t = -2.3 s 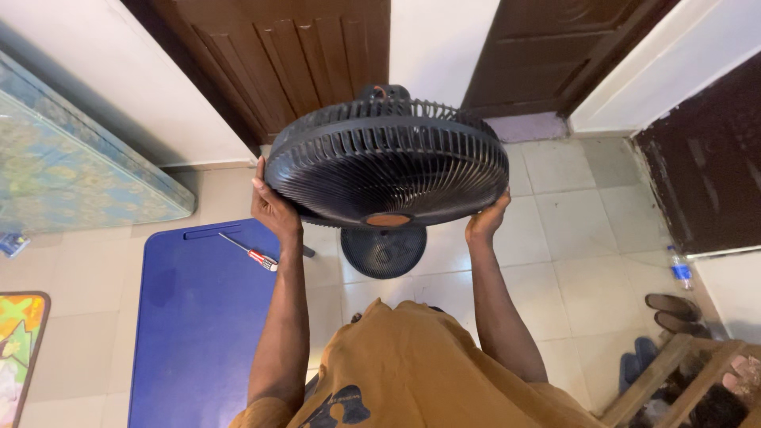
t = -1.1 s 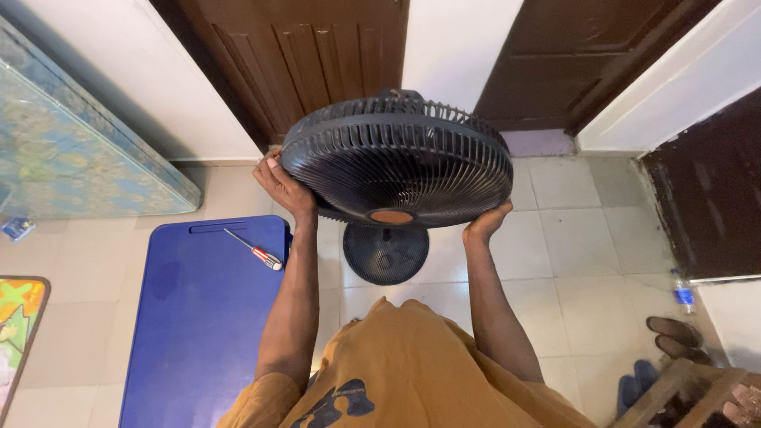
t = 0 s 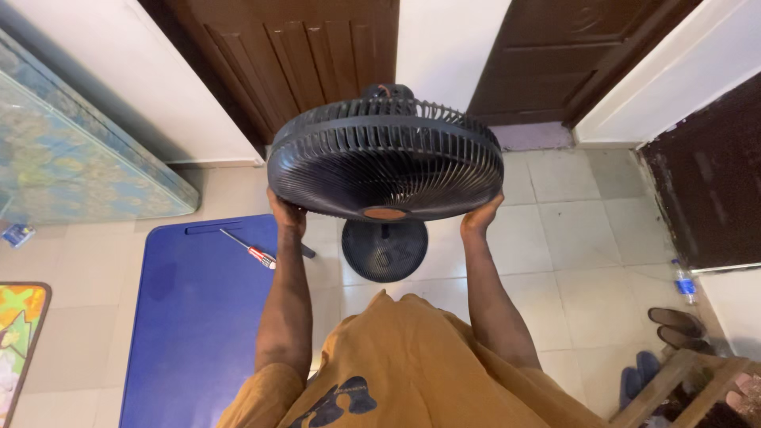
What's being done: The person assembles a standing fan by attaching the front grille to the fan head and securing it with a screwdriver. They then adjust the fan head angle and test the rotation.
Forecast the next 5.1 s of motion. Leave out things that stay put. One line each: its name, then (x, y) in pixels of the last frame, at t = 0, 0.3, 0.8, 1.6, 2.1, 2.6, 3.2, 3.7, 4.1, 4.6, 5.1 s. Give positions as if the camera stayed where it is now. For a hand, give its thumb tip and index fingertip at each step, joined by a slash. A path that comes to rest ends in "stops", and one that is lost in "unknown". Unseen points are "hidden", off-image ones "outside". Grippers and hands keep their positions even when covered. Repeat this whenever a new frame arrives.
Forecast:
black standing fan: (385, 169) (387, 167) (389, 169) (391, 170) (396, 166) (395, 160) (393, 153) (396, 160) (403, 164) (403, 168) (399, 174)
left hand: (269, 184)/(288, 175) (278, 205)/(292, 181) (289, 216)/(304, 188) (292, 214)/(305, 185) (299, 218)/(317, 187) (314, 214)/(331, 185) (320, 213)/(336, 190) (324, 200)/(335, 184) (328, 203)/(338, 184) (332, 203)/(346, 185) (320, 200)/(332, 184)
right hand: (502, 189)/(491, 171) (505, 187)/(489, 166) (479, 186)/(467, 169) (462, 191)/(449, 177) (458, 193)/(444, 181) (451, 193)/(434, 188) (447, 194)/(435, 184) (445, 190)/(434, 180) (442, 188)/(431, 179) (441, 190)/(431, 182) (450, 197)/(440, 190)

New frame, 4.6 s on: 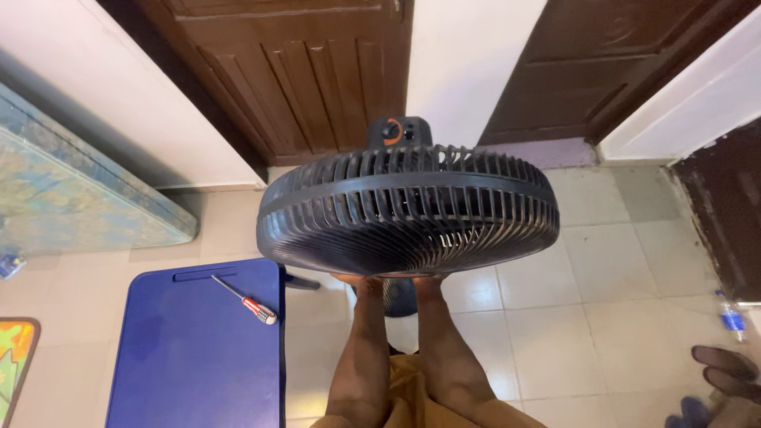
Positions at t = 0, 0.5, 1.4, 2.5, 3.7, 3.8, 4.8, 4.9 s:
black standing fan: (407, 214) (402, 222) (402, 225) (395, 227) (385, 241) (378, 246) (389, 235) (387, 238)
left hand: (328, 256)/(343, 235) (314, 253)/(328, 233) (267, 264)/(287, 239) (284, 269)/(304, 235) (309, 261)/(316, 240) (322, 251)/(313, 246) (338, 247)/(346, 235) (342, 244)/(350, 231)
right hand: (449, 236)/(438, 227) (460, 247)/(449, 239) (469, 254)/(456, 243) (516, 254)/(498, 233) (539, 247)/(529, 225) (496, 250)/(502, 215) (500, 229)/(505, 201) (500, 231)/(504, 204)

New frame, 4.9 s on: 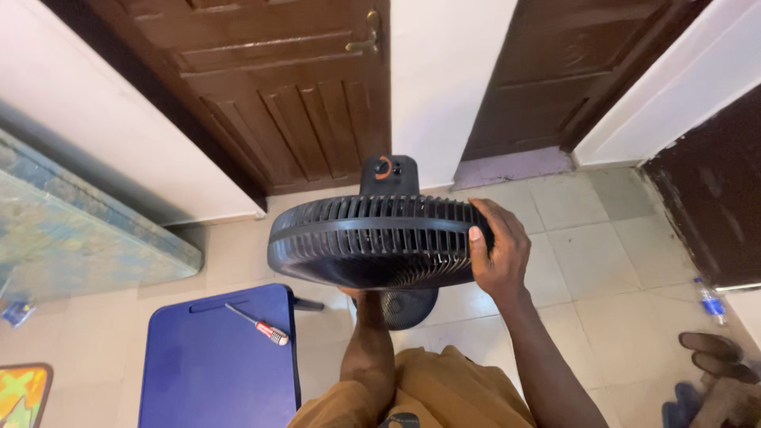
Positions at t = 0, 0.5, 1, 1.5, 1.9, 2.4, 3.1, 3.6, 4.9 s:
black standing fan: (380, 244) (382, 242) (381, 242) (393, 242) (391, 234) (390, 227) (393, 246) (406, 247) (395, 246)
left hand: (341, 255)/(348, 243) (313, 265)/(318, 247) (287, 258)/(295, 239) (290, 263)/(300, 244) (296, 271)/(307, 250) (315, 273)/(325, 251) (259, 288)/(277, 269) (281, 281)/(291, 272) (240, 371)/(251, 359)
right hand: (473, 223)/(475, 200) (474, 218)/(473, 195) (469, 226)/(470, 201) (536, 247)/(505, 228) (525, 229)/(495, 207) (447, 244)/(435, 236) (512, 252)/(499, 245) (525, 240)/(510, 221) (353, 321)/(351, 315)

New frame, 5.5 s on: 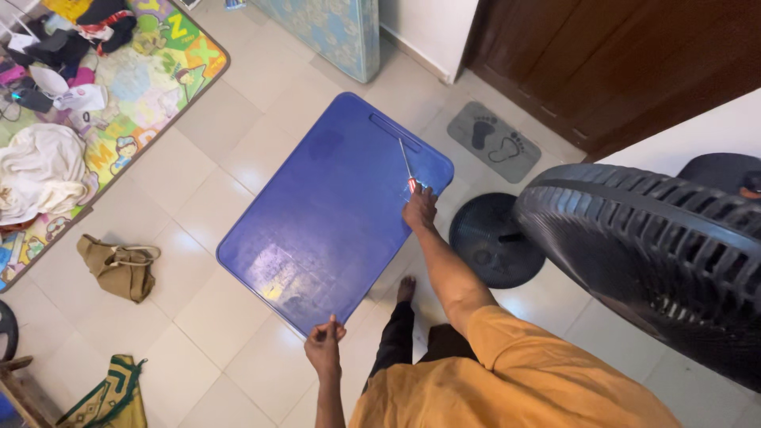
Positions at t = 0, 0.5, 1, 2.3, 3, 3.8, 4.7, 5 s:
black standing fan: (660, 271) (660, 271) (660, 271) (748, 293) outside outside outside outside
screwdriver with stars-and-stripes handle: (411, 180) (427, 241) (600, 344) (664, 385) (685, 381) (678, 370) (669, 349) (676, 341)
left hand: (331, 316)/(335, 324) (384, 266)/(389, 261) (576, 344)/(588, 318) (684, 208)/(717, 193) (752, 255)/outside (746, 235)/outside (711, 250)/(735, 231) (656, 308)/(676, 310)
right hand: (405, 202)/(419, 183) (429, 265)/(429, 250) (583, 365)/(571, 345) (645, 409)/(620, 375) (655, 398)/(633, 364) (649, 390)/(624, 362) (648, 372)/(628, 358) (667, 369)/(626, 338)

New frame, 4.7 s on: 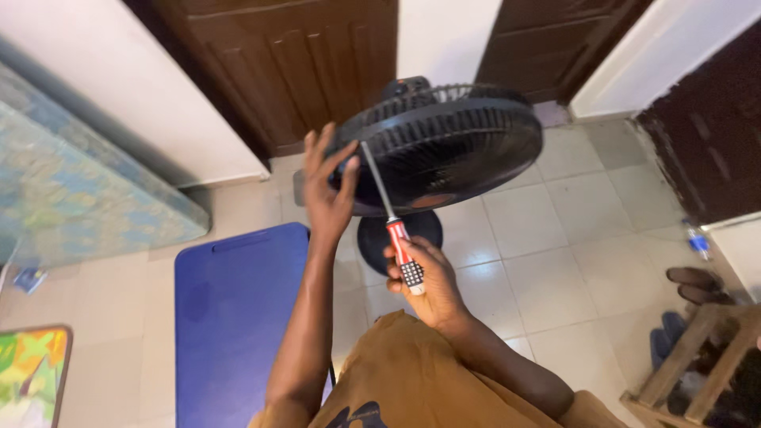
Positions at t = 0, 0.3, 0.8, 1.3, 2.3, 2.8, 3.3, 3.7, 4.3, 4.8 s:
screwdriver with stars-and-stripes handle: (394, 222) (386, 216) (372, 218) (367, 217) (376, 213) (375, 214) (375, 214) (374, 207) (367, 200) (367, 198)
left hand: (354, 165)/(351, 149) (373, 209)/(388, 201) (373, 197)/(373, 205) (362, 198)/(373, 201) (367, 196)/(376, 202) (368, 195)/(375, 202) (368, 195)/(374, 202) (366, 188)/(372, 195) (362, 174)/(363, 185) (359, 178)/(371, 181)
right hand: (408, 241)/(400, 244) (409, 232)/(384, 236) (382, 267)/(380, 260) (379, 264)/(361, 260) (393, 261)/(374, 252) (395, 262)/(371, 252) (397, 261)/(371, 249) (383, 262)/(385, 243) (378, 254)/(375, 245) (379, 249)/(375, 242)

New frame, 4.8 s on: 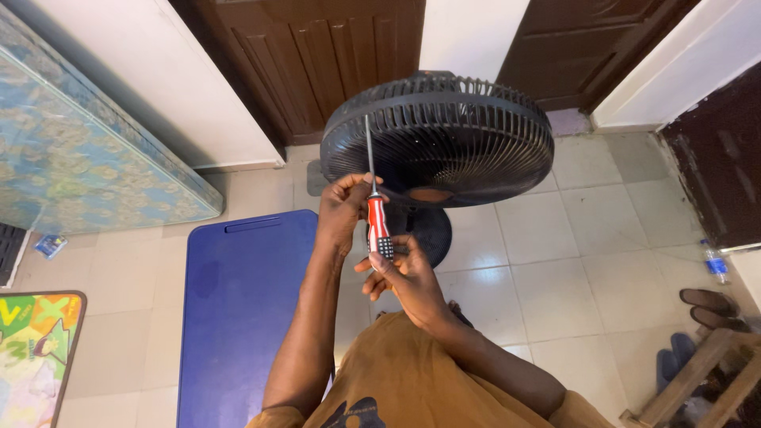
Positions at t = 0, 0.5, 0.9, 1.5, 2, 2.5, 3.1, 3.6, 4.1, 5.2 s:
screwdriver with stars-and-stripes handle: (375, 196) (374, 195) (376, 196) (377, 199) (394, 230) (517, 264) (554, 243) (557, 235) (557, 226) (563, 224)
left hand: (369, 175)/(379, 180) (366, 179)/(378, 178) (367, 176)/(377, 176) (369, 178)/(380, 181) (386, 210)/(389, 212) (495, 245)/(494, 245) (547, 210)/(557, 207) (555, 206)/(561, 199) (554, 200)/(560, 196) (559, 200)/(562, 201)
right hand: (382, 249)/(379, 241) (381, 249)/(376, 244) (380, 252)/(375, 236) (388, 247)/(372, 235) (396, 270)/(384, 258) (521, 279)/(504, 269) (560, 259)/(544, 247) (563, 251)/(545, 241) (566, 246)/(550, 241) (569, 246)/(559, 237)

